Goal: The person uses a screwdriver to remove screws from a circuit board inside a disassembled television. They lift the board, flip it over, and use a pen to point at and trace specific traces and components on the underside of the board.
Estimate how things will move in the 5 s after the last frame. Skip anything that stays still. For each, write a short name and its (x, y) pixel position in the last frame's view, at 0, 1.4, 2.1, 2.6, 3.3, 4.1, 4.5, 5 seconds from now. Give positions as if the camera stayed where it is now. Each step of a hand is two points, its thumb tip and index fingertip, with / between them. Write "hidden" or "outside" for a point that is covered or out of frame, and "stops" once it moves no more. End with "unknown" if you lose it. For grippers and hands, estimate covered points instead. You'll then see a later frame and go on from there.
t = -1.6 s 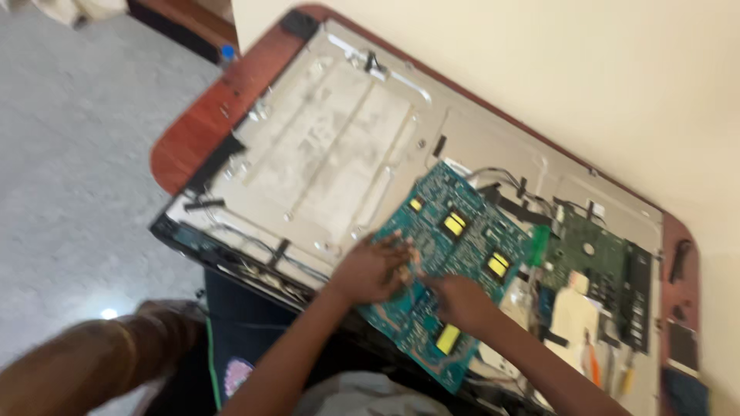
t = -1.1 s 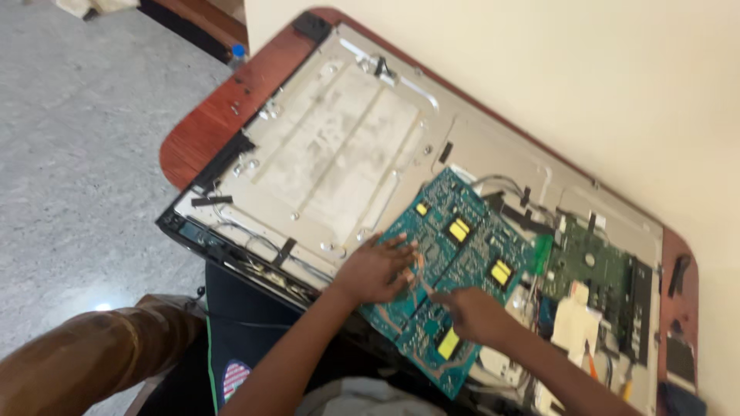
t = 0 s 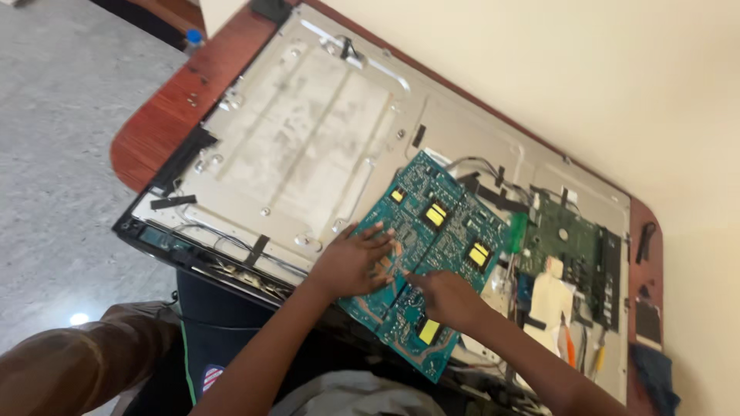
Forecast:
thin red pen-like tool with metal tip: (407, 276) (407, 277) (381, 363) (408, 351) (363, 314) (378, 316) (398, 345) (398, 329)
left hand: (389, 288)/(391, 251) (387, 285)/(392, 247) (374, 325)/(367, 333) (400, 366)/(398, 354) (360, 344)/(362, 304) (372, 343)/(372, 311) (405, 397)/(404, 342) (392, 319)/(377, 338)
right hand: (435, 311)/(409, 282) (428, 304)/(404, 278) (386, 377)/(383, 357) (407, 351)/(406, 341) (409, 328)/(412, 312) (409, 334)/(410, 318) (395, 342)/(390, 337) (387, 333)/(390, 320)

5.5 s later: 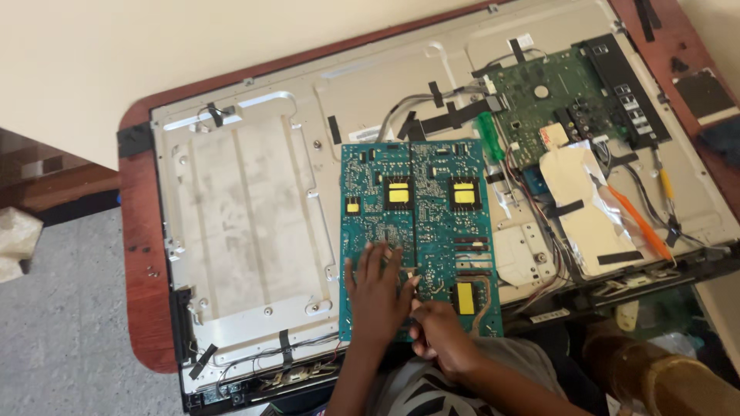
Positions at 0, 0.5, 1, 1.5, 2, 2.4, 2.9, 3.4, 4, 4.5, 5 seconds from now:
thin red pen-like tool with metal tip: (417, 300) (417, 296) (440, 277) (430, 268) (425, 266) (425, 265) (423, 264) (420, 269) (422, 265) (417, 266) (422, 259)
right hand: (415, 303)/(413, 319) (411, 300)/(410, 313) (441, 280)/(454, 295) (464, 280)/(423, 268) (460, 288)/(419, 266) (460, 281)/(417, 263) (461, 284)/(415, 264) (457, 281)/(413, 262) (455, 281)/(413, 264) (453, 276)/(399, 261) (458, 285)/(412, 261)

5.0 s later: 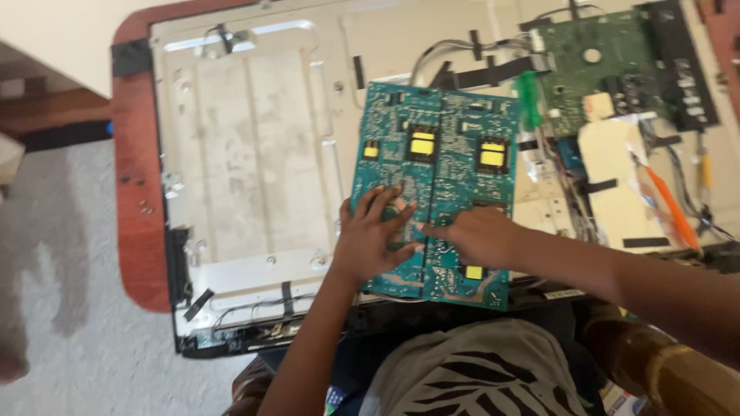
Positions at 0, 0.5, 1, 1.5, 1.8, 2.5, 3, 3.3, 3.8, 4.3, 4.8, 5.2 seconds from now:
thin red pen-like tool with metal tip: (434, 230) (426, 232) (431, 231) (429, 227) (425, 230) (437, 250) (413, 241) (412, 234) (411, 207) (441, 211) (447, 213) (465, 214)
left hand: (416, 252)/(411, 209) (413, 250)/(403, 198) (411, 248)/(378, 176) (411, 248)/(380, 176) (410, 250)/(380, 177) (387, 231)/(369, 194) (348, 221)/(326, 202) (359, 196)/(355, 207) (358, 189)/(354, 205) (352, 200)/(347, 210) (352, 184)/(347, 196) (352, 183)/(347, 199)
right hand: (469, 259)/(422, 231) (462, 247)/(418, 226) (460, 251)/(412, 227) (464, 254)/(419, 227) (451, 257)/(419, 227) (435, 253)/(435, 233) (420, 273)/(417, 225) (412, 274)/(411, 222) (428, 247)/(407, 200) (459, 235)/(424, 201) (454, 230)/(430, 198) (475, 234)/(459, 192)

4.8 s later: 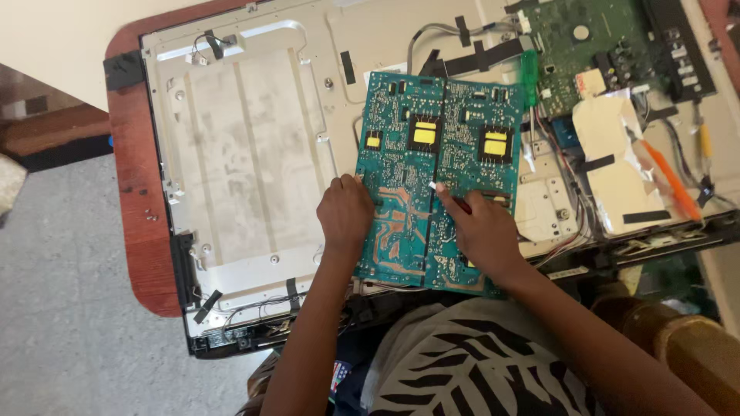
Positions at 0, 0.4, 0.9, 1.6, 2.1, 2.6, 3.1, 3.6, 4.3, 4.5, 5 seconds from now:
thin red pen-like tool with metal tip: (454, 201) (472, 201) (515, 227) (421, 262) (422, 266) (429, 266) (423, 261) (426, 262) (417, 249) (412, 254) (423, 263)
left hand: (356, 178)/(352, 190) (356, 177)/(352, 194) (349, 188)/(344, 199) (377, 235)/(335, 211) (375, 233)/(334, 208) (377, 232)/(336, 206) (375, 230)/(335, 206) stops
right hand: (462, 218)/(436, 187) (484, 221)/(465, 179) (516, 220)/(525, 185) (455, 282)/(411, 261) (442, 279)/(399, 261) (452, 282)/(406, 261) (451, 278)/(407, 258) (449, 280)/(407, 256) (445, 275)/(405, 256) (439, 277)/(400, 258) (446, 284)/(408, 262)

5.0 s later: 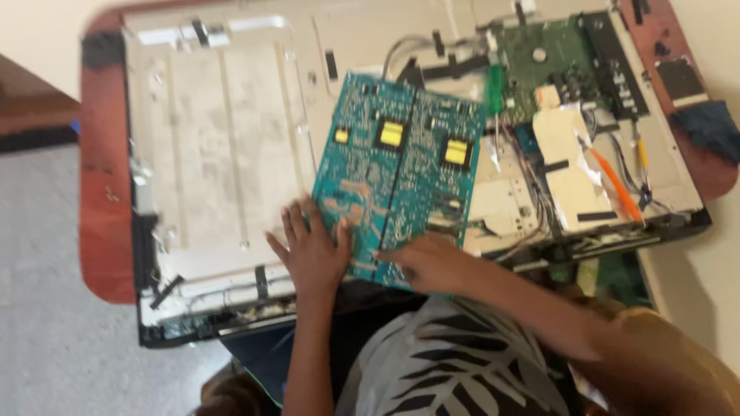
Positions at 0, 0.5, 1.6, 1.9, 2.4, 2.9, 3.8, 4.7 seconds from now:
teal circuit board with yellow transformers: (395, 180) (384, 194) (412, 202) (405, 192) (406, 193) (403, 197) stops
thin red pen-like tool with metal tip: (392, 253) hidden hidden (321, 241) (326, 240) hidden hidden hidden
orange toothbrush: (612, 180) (612, 180) (588, 168) (413, 231) (427, 234) (421, 221) (431, 228) (453, 202)
left hand: (344, 223)/(302, 194) (345, 244)/(352, 244) (321, 242)/(316, 259) (321, 242)/(317, 256) (327, 241)/(319, 248) (325, 241)/(318, 230) (320, 242)/(312, 233) (301, 246)/(289, 233)
right hand: (414, 273)/(378, 253) (518, 230)/(508, 210) (567, 189)/(565, 182) (449, 260)/(413, 219) (442, 240)/(437, 231) (451, 247)/(414, 218) (454, 283)/(437, 261) (466, 250)/(448, 227)

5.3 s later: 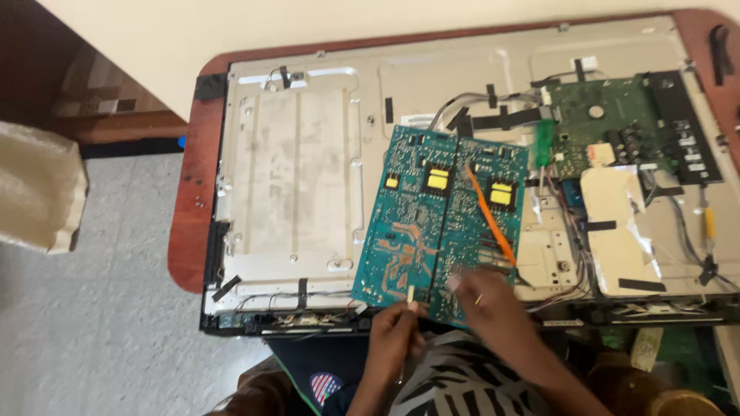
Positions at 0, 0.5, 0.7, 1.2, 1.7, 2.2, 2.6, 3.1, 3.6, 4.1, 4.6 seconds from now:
teal circuit board with yellow transformers: (443, 224) (443, 224) (443, 224) (443, 224) (443, 224) (443, 224) (446, 217) (442, 214) (440, 211) (432, 203) (427, 194)
thin red pen-like tool with metal tip: (408, 315) (429, 323) (428, 323) (412, 330) (465, 341) (481, 318) (460, 300) (440, 294) (439, 312) (437, 305) (446, 298)
left hand: (413, 307)/(422, 315) (431, 337)/(426, 324) (435, 336)/(436, 334) (415, 333)/(420, 341) (466, 354)/(457, 319) (413, 308)/(382, 263) (418, 311)/(363, 247) (419, 314)/(366, 244) (417, 309)/(366, 242) (413, 308)/(376, 243) (412, 305)/(376, 241)
right hand: (457, 288)/(461, 288) (428, 309)/(431, 322) (437, 282)/(427, 292) (576, 242)/(573, 245) (466, 346)/(458, 316) (464, 314)/(465, 300) (446, 293)/(444, 284) (428, 289)/(429, 281) (422, 304)/(423, 296) (422, 302)/(423, 290) (430, 299)/(428, 287)

